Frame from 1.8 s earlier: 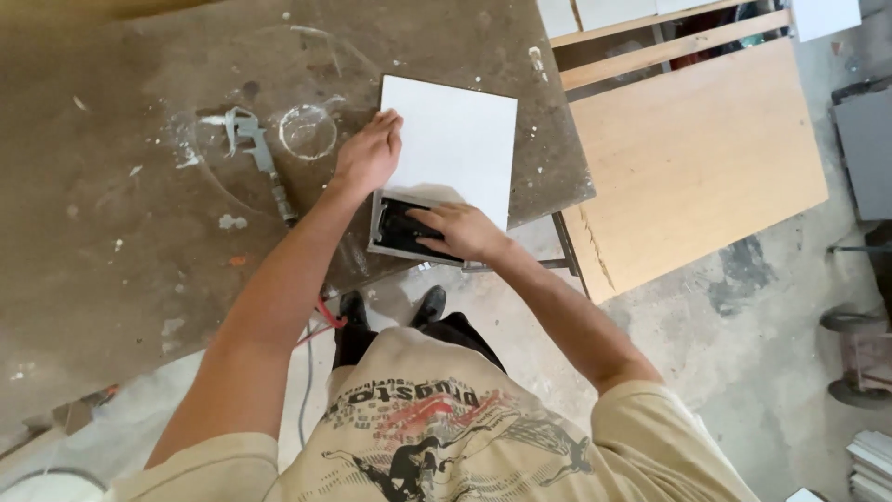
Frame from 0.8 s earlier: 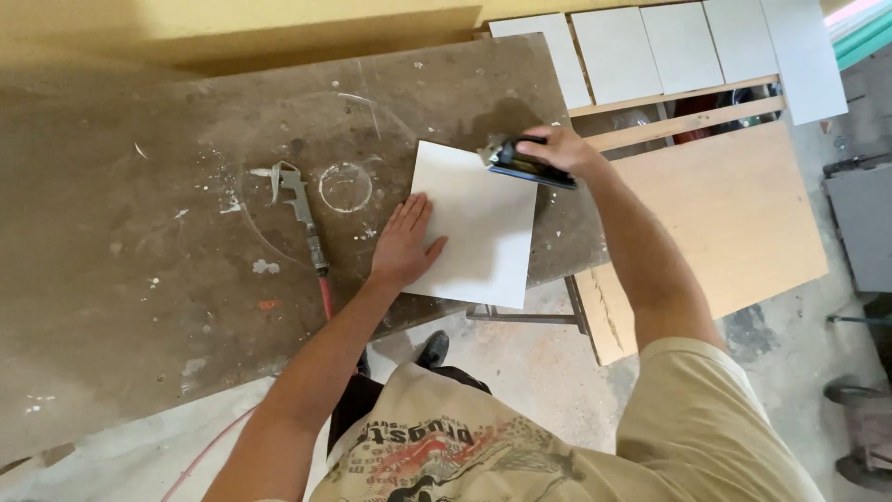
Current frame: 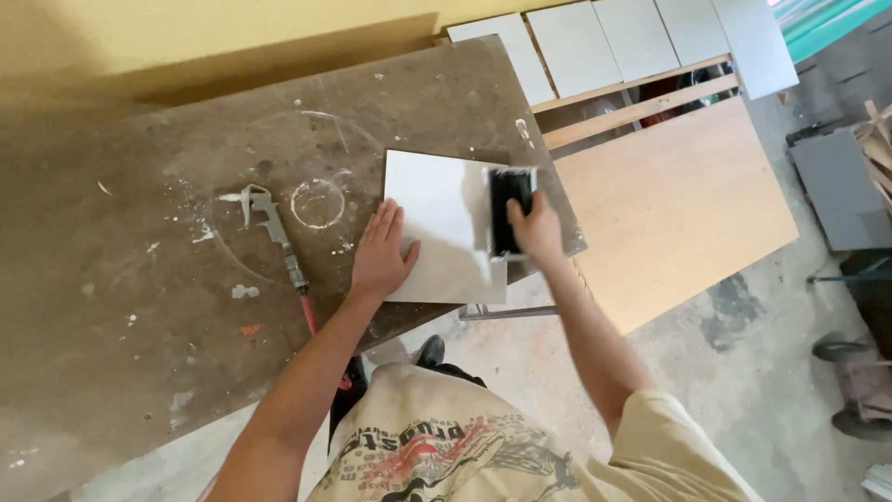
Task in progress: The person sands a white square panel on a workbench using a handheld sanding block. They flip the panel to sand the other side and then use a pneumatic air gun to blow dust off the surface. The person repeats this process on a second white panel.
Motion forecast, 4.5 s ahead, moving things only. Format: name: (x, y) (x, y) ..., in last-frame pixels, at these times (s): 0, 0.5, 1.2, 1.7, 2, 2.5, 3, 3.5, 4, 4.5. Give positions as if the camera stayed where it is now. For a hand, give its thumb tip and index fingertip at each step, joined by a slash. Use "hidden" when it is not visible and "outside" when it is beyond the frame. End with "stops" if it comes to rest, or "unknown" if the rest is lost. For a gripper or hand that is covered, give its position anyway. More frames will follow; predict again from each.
black hand sanding block: (511, 212) (489, 243) (425, 175) (481, 215) (410, 159) (513, 178) (538, 240) (549, 225) stops
gray air gun with red hose: (270, 220) (270, 220) (270, 220) (270, 220) (270, 220) (270, 220) (270, 220) (266, 228) (472, 323) (527, 338)
left hand: (418, 242)/(400, 210) (415, 241)/(393, 208) (399, 241)/(387, 206) (401, 239)/(393, 206) (402, 238)/(395, 205) (401, 241)/(394, 208) (401, 241)/(392, 209) (294, 243)/(264, 248) (447, 360)/(432, 355) (480, 328)/(488, 293)
right hand: (510, 202)/(525, 204) (489, 224)/(503, 224) (427, 165)/(440, 165) (482, 208)/(496, 199) (387, 143)/(392, 138) (514, 155)/(526, 166) (550, 226)/(561, 236) (545, 252)/(560, 247) (467, 299)/(449, 304) (513, 325)/(514, 345)

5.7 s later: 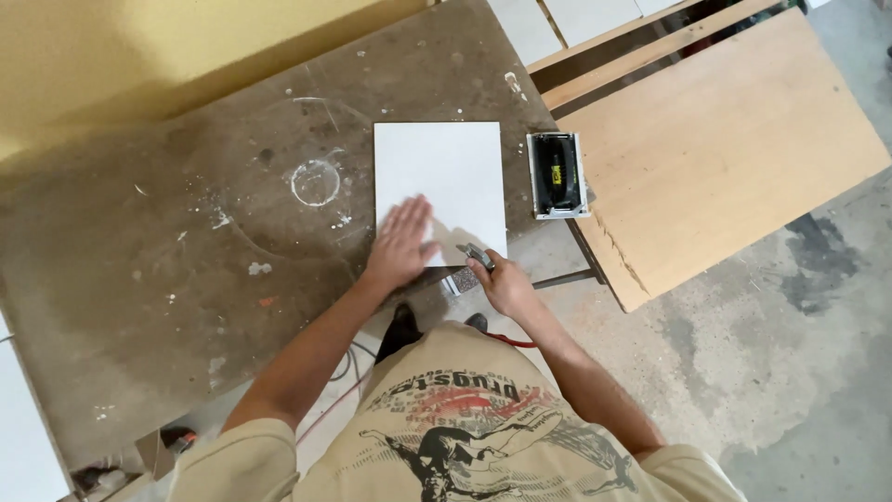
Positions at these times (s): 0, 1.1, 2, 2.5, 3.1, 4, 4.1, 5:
gray air gun with red hose: (479, 258) (508, 231) (508, 153) (450, 170) (424, 231) (510, 183) (511, 183) (497, 180)
left hand: (442, 250)/(432, 210) (489, 247)/(489, 202) (491, 161)/(486, 120) (445, 180)/(418, 139) (424, 246)/(395, 203) (499, 159)/(487, 120) (501, 189)/(496, 140) (490, 200)/(484, 156)
right hand: (469, 260)/(486, 254) (494, 234)/(511, 243) (491, 157)/(505, 168) (442, 179)/(460, 181) (415, 237)/(438, 231) (494, 187)/(510, 198) (494, 186)/(510, 197) (481, 186)/(497, 194)

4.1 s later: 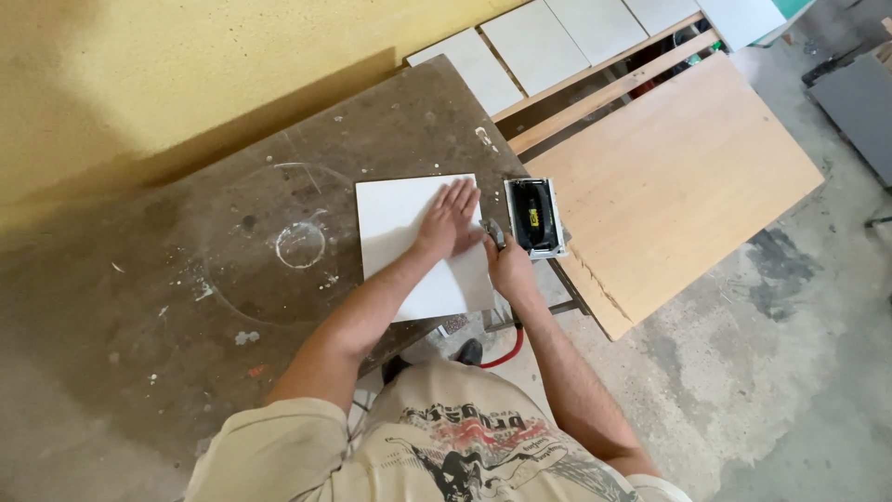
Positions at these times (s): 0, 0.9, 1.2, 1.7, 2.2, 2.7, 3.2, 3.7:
gray air gun with red hose: (496, 234) (484, 232) (474, 259) (472, 302) (472, 249) (458, 283) (290, 259) (315, 246)
left hand: (486, 238)/(477, 192) (477, 249)/(467, 207) (442, 224)/(410, 189) (447, 300)/(422, 260) (438, 192)/(409, 164) (426, 316)/(401, 272) (328, 298)/(329, 320) (338, 279)/(323, 295)
right hand: (479, 237)/(495, 245) (467, 237)/(483, 243) (461, 264)/(476, 269) (457, 311)/(476, 303) (457, 255)/(472, 258) (442, 287)/(456, 289) (440, 268)/(448, 260) (480, 291)/(481, 299)

